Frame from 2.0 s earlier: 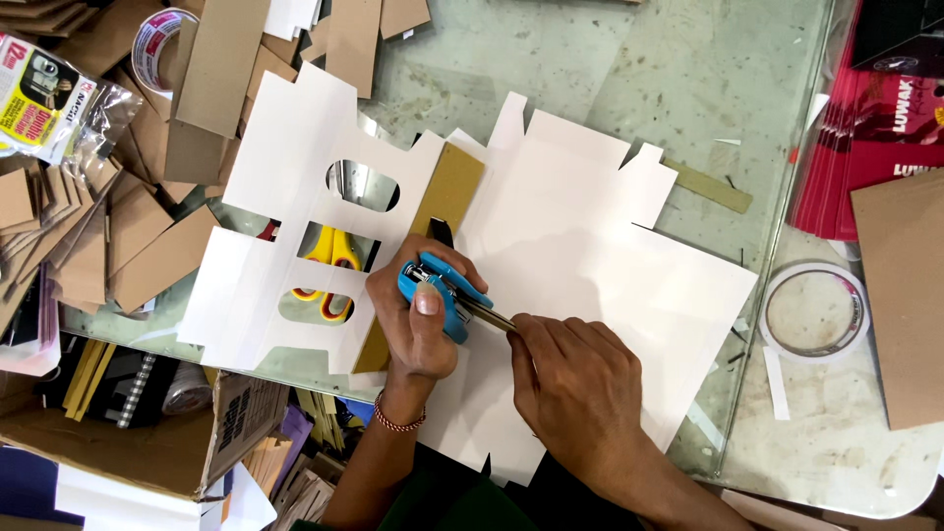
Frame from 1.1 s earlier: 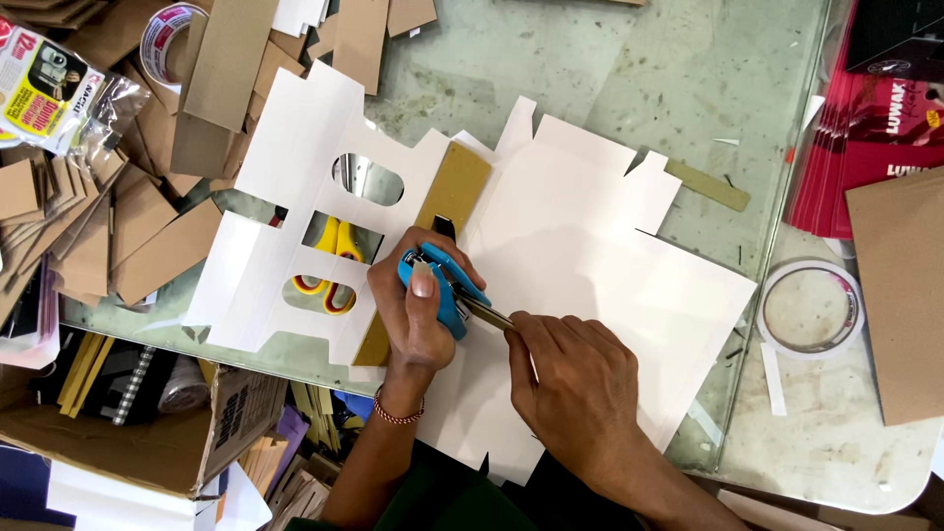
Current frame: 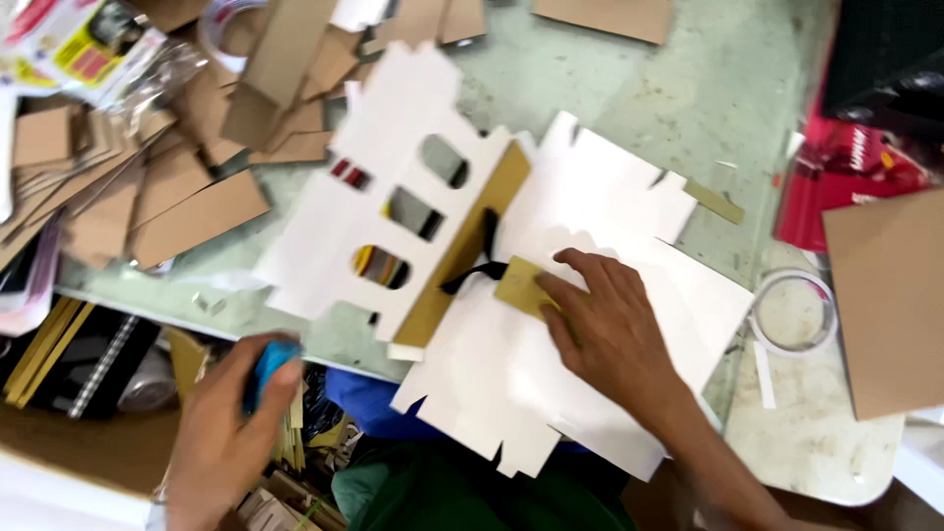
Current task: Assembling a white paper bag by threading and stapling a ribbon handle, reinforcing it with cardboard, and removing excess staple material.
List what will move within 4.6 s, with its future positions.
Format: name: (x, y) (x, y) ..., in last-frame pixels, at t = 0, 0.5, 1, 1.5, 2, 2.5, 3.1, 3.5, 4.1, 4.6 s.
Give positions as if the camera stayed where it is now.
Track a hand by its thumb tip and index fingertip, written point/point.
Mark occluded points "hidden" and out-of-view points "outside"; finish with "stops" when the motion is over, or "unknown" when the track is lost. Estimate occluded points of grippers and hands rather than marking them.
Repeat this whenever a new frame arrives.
blue stapler: (270, 369) (346, 311) (328, 327) (309, 342) stops
yellow-handled scissors: (395, 243) (395, 243) (369, 202) (106, 281) (451, 246) (466, 245) (479, 267) (497, 270) (467, 236) (454, 242)
gold cardboard strip: (543, 295) (533, 303) (545, 297) (554, 297) (560, 304) (565, 307) stops
left hand: (294, 364)/(298, 345) (351, 311)/(321, 281) (426, 243)/(413, 186) (484, 274)/(477, 233) (536, 238)/(539, 234) (543, 228)/(547, 242) (550, 237)/(549, 254) (565, 236)/(561, 258) (537, 229)/(546, 239) (533, 227)/(541, 241)
right hand: (546, 303)/(542, 274) (525, 290)/(535, 292) (537, 285)/(545, 284) (547, 286)/(549, 287) stops

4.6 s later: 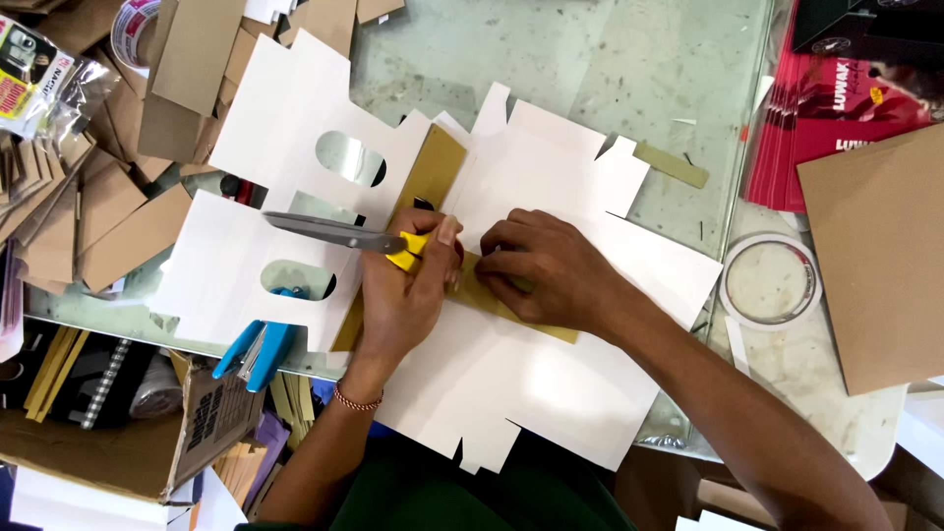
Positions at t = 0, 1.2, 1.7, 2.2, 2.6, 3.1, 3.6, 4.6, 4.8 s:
yellow-handled scissors: (383, 243) (495, 265) (496, 259) (383, 245) (298, 283) (117, 365) (252, 273) hidden hidden
red utility knife: (242, 190) (242, 190) (242, 190) (242, 190) (242, 190) (242, 190) (242, 190) (227, 167) (56, 205)
gold cardboard strip: (510, 301) (516, 311) (516, 306) (503, 302) (496, 296) (469, 303) (472, 303) (485, 297) (492, 298)
left hand: (450, 223)/(462, 237) (496, 254)/(495, 249) (497, 256)/(498, 249) (438, 230)/(451, 239) (353, 294)/(357, 256) (141, 392)/(144, 354) (242, 328)/(220, 276) (244, 221)/(230, 197) (214, 239)/(204, 222)
right hand: (484, 276)/(483, 276) (491, 260)/(487, 254) (498, 248)/(493, 258) (487, 274)/(452, 228) (475, 275)/(449, 258) (448, 292)/(443, 283) (451, 297)/(442, 281) (462, 293)/(450, 282) (467, 289)/(454, 280)

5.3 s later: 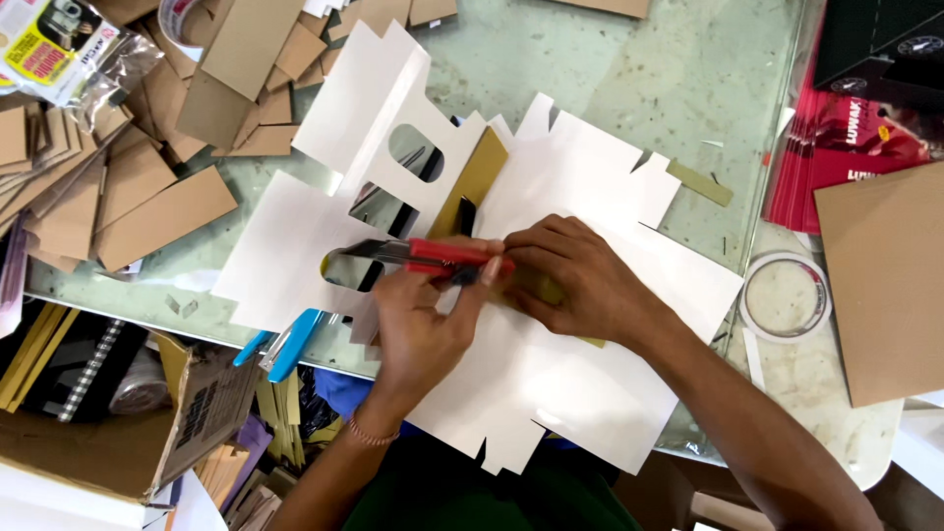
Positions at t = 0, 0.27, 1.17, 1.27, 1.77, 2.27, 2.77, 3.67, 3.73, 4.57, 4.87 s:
red utility knife: (431, 258) (444, 259) (447, 271) (450, 271) (437, 270) (446, 271) (469, 284) (467, 272) (452, 274) stops
left hand: (502, 267)/(490, 254) (485, 259)/(473, 248) (487, 261)/(471, 253) (488, 263)/(473, 254) (479, 258)/(461, 251) (485, 263)/(471, 252) (493, 274)/(485, 262) (488, 271)/(487, 253) (484, 263)/(476, 247) (484, 264)/(470, 252) (485, 266)/(474, 255)
right hand: (509, 293)/(499, 264) (519, 279)/(502, 259) (522, 260)/(500, 253) (522, 262)/(502, 248) (516, 272)/(498, 249) (519, 272)/(499, 245) (516, 274)/(488, 236) (508, 269)/(474, 238) (508, 260)/(472, 227) (526, 282)/(496, 242) (525, 282)/(497, 242)

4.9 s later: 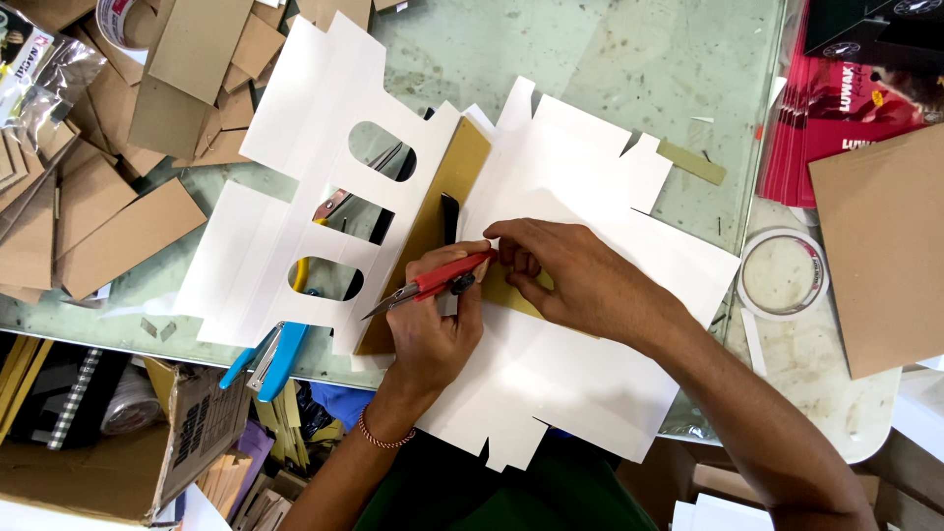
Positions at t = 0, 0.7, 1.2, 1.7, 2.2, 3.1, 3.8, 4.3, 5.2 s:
red utility knife: (437, 280) (446, 291) (467, 307) (420, 278) (430, 281) (445, 288) (469, 302) (410, 267) (412, 282)
left hand: (474, 264)/(461, 254) (479, 276)/(474, 266) (494, 277)/(486, 270) (464, 262)/(454, 256) (477, 265)/(462, 255) (478, 279)/(473, 265) (507, 308)/(486, 261) (461, 253)/(436, 243) (455, 255)/(417, 253)
right hand: (517, 277)/(485, 237) (499, 269)/(468, 250) (498, 271)/(470, 253) (506, 269)/(481, 247) (507, 265)/(481, 240) (493, 274)/(461, 243) (500, 279)/(476, 251) (503, 273)/(475, 234) (505, 283)/(482, 243)

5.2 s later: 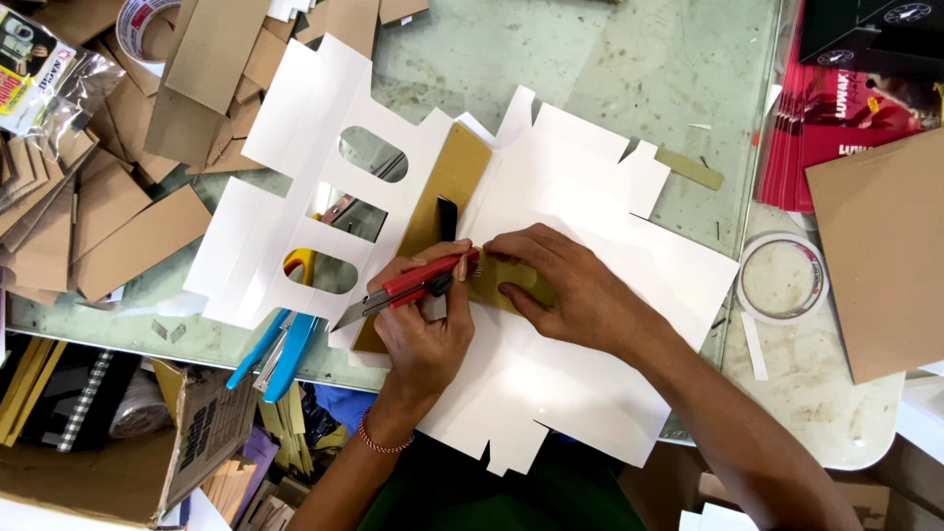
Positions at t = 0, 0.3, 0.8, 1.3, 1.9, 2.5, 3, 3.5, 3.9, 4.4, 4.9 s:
red utility knife: (413, 283) (417, 285) (433, 293) (443, 313) (409, 289) (431, 291) (439, 294) (446, 310) (466, 319) (411, 286) (418, 286)
gold cardboard strip: (521, 286) (522, 285) (496, 294) (532, 287) (512, 281) (519, 283) (520, 284) (553, 287) (549, 284) (530, 287) (530, 285)
left hand: (456, 257)/(418, 255) (461, 263)/(426, 259) (468, 272)/(441, 267) (465, 282)/(459, 266) (457, 262)/(424, 266) (473, 271)/(447, 266) (477, 271)/(454, 267) (477, 277)/(464, 272) (494, 286)/(486, 268) (456, 258)/(428, 255) (464, 264)/(434, 261)
right hand: (505, 286)/(482, 246) (505, 287)/(481, 246) (485, 271)/(457, 241) (458, 274)/(441, 251) (487, 293)/(476, 238) (501, 290)/(478, 243) (499, 287)/(476, 242) (472, 281)/(452, 249) (483, 287)/(462, 245) (505, 289)/(465, 218) (511, 280)/(472, 233)

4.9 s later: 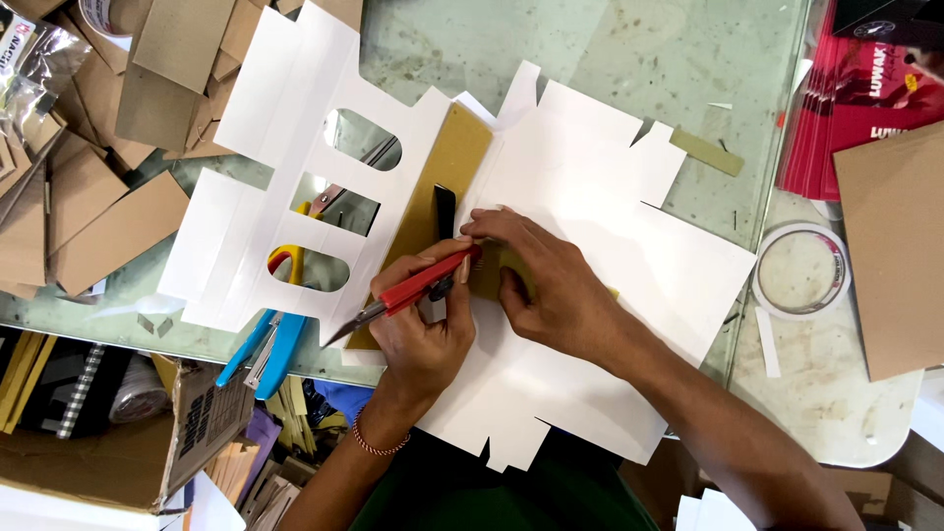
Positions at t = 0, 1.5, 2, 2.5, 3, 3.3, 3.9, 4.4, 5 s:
blue stapler: (267, 351) (267, 351) (267, 351) (282, 343) outside (445, 297) (473, 240) stops
red utility knife: (410, 289) (26, 282) (146, 318) stops
gold cardboard strip: (531, 283) (523, 256) (527, 258) (529, 257) (539, 261) (556, 271) (551, 288) (549, 306) (555, 296)
left hand: (460, 262)/(428, 260) (97, 271)/(52, 252) outside (306, 353)/(253, 324) (247, 507)/(253, 449) (415, 258)/(455, 245) (443, 222)/(485, 212) (441, 225)/(488, 221) (438, 210)/(491, 211)
right hand: (511, 277)/(469, 228) (543, 286)/(552, 235) (549, 278)/(558, 231) (549, 277)/(555, 226) (550, 284)/(556, 245) (556, 282)/(555, 250) (556, 293)/(545, 275) (546, 311)/(534, 289) (554, 300)/(543, 280)

